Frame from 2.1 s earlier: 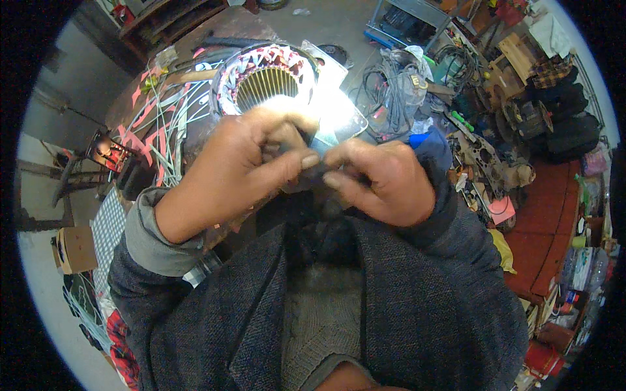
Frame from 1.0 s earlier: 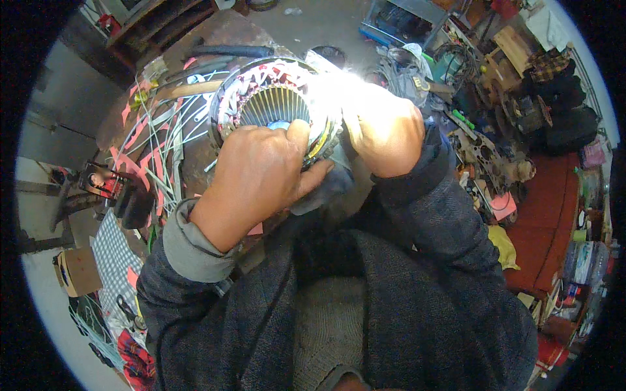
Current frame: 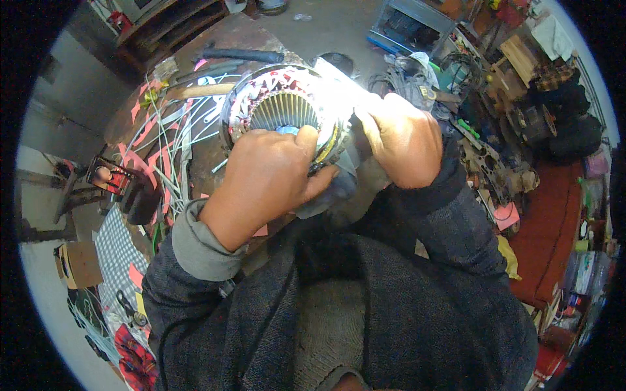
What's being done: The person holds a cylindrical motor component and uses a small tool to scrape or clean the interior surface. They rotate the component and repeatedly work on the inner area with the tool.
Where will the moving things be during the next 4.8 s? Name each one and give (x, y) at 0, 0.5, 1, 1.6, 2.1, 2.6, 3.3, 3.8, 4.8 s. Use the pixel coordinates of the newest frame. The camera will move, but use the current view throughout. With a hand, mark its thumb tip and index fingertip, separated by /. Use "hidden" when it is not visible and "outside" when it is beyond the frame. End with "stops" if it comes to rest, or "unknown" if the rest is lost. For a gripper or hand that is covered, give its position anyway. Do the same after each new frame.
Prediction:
small flat grey-blue scraper: (356, 109) (350, 101) (343, 92) (315, 63) (306, 59) (296, 56) (270, 64) (295, 70) (345, 88)
left hand: (329, 169)/(301, 152) (327, 171)/(302, 154) (326, 172)/(306, 145) (327, 177)/(297, 154) (324, 177)/(297, 155) (326, 177)/(299, 155) (328, 180)/(300, 157) (328, 182)/(301, 156) (322, 172)/(301, 148)
right hand: (364, 122)/(368, 120) (328, 88)/(323, 73) (350, 96)/(341, 83) (327, 73)/(316, 63) (311, 69)/(299, 56) (318, 64)/(306, 62) (276, 73)/(264, 69) (258, 92)/(242, 88) (362, 93)/(355, 83)

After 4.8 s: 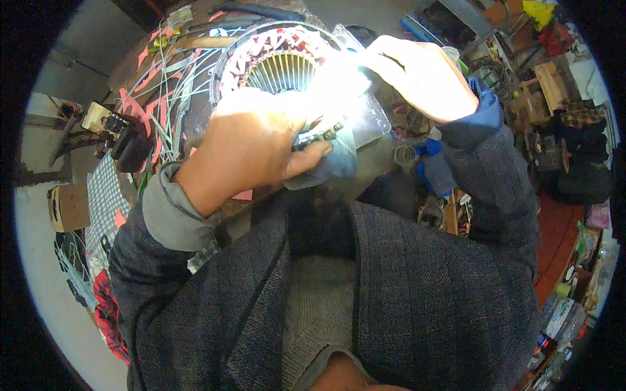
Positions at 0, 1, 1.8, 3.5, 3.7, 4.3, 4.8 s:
cylindrical motor stator with windings: (282, 80) (296, 91) (294, 89) (297, 90) (294, 92) (291, 92) (289, 97)
small flat grey-blue scraper: (362, 61) (389, 87) (371, 74) (327, 136) (328, 142) (323, 136) (323, 133)
left hand: (317, 146)/(300, 116) (326, 98)/(327, 32) (315, 91)/(317, 28) (300, 100)/(304, 23) (301, 96)/(304, 23) (305, 93)/(304, 22) (224, 54)/(217, 20)
right hand: (380, 70)/(374, 58) (417, 93)/(388, 73) (395, 79)/(376, 69) (353, 129)/(331, 115) (333, 140)/(306, 129) (344, 140)/(323, 121) (342, 143)/(319, 122)

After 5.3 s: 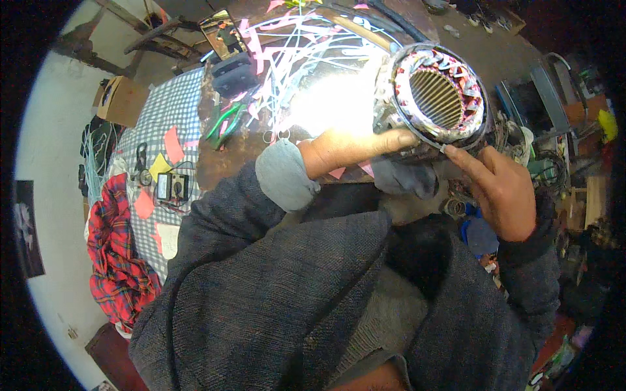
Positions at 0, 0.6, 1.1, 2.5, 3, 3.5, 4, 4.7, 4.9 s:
small flat grey-blue scraper: (446, 152) (414, 123) (414, 124) (434, 147) (414, 132) (408, 115) (419, 136) (411, 129) (393, 83)
left hand: (412, 146)/(404, 99) (401, 154)/(390, 89) (402, 142)/(387, 78) (400, 138)/(376, 71) (399, 141)/(387, 80) (397, 144)/(387, 84) (390, 128)/(376, 70) (397, 142)/(395, 85) (397, 139)/(392, 85)
right hand: (476, 179)/(452, 149) (446, 153)/(426, 127) (437, 149)/(421, 123) (454, 168)/(448, 146) (428, 149)/(429, 139) (420, 129)/(427, 126) (429, 153)/(433, 141) (417, 135)/(420, 131) (406, 104)/(404, 90)

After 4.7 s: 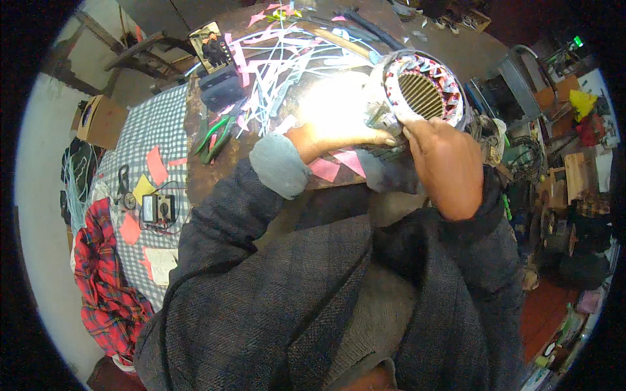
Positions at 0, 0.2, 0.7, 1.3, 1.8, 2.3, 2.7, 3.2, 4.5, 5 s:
small flat grey-blue scraper: (402, 125) (382, 86) (410, 106) (403, 132) (399, 97) (394, 63) (458, 87) (422, 143) (446, 56) (461, 90)
left hand: (386, 141)/(380, 89) (386, 138)/(377, 89) (392, 141)/(373, 82) (384, 127)/(367, 78) (384, 138)/(380, 87) (385, 142)/(371, 74) (389, 142)/(370, 80) (384, 134)/(365, 76) (411, 163)/(412, 94) (439, 158)/(435, 125)
right hand: (408, 130)/(410, 126) (395, 104)/(393, 92) (424, 121)/(418, 100) (408, 135)/(411, 125) (395, 111)/(392, 96) (405, 75)/(403, 64) (461, 99)/(454, 74) (434, 159)/(434, 149) (458, 67)/(452, 50) (477, 102)/(469, 90)

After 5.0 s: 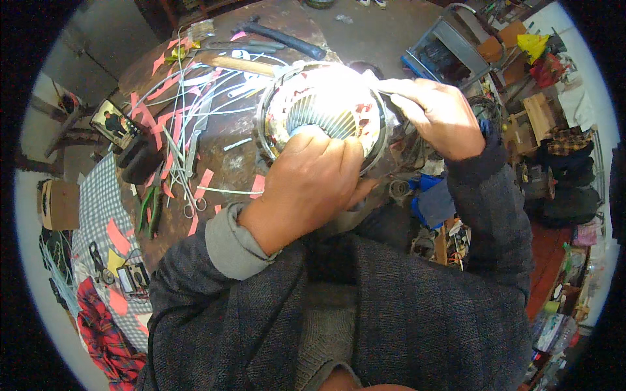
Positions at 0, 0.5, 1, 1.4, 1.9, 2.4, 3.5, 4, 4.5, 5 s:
small flat grey-blue scraper: (379, 90) hidden hidden hidden hidden hidden (368, 61) (323, 67) (389, 41) (418, 125)
right hand: (402, 101)/(391, 86) (354, 83)/(338, 67) (337, 78)/(315, 60) (318, 80)/(294, 66) (379, 43)/(367, 29) (401, 122)/(395, 103) (386, 81)/(376, 67) (350, 75)/(337, 63) (405, 51)/(394, 46) (428, 152)/(422, 142)

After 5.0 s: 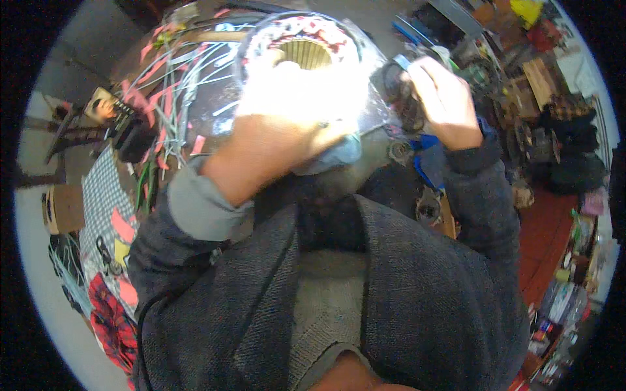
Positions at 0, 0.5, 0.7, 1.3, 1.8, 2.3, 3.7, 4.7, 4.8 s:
small flat grey-blue scraper: (403, 65) (369, 44) (373, 50) (382, 68) (388, 84) (369, 72) (404, 149) (376, 149) (372, 148)
left hand: (348, 129)/(337, 79) (305, 101)/(294, 87) (309, 100)/(295, 89) (306, 99)/(292, 86) (300, 100)/(291, 88) (297, 104)/(288, 92) (300, 123)/(286, 68) (256, 112)/(218, 49) (264, 115)/(227, 49)
right hand: (417, 90)/(409, 81) (384, 67)/(382, 61) (349, 125)/(346, 105) (365, 118)/(363, 102) (407, 113)/(406, 99) (383, 92)/(381, 77) (405, 158)/(405, 136) (389, 164)/(385, 142) (386, 162)/(382, 140)

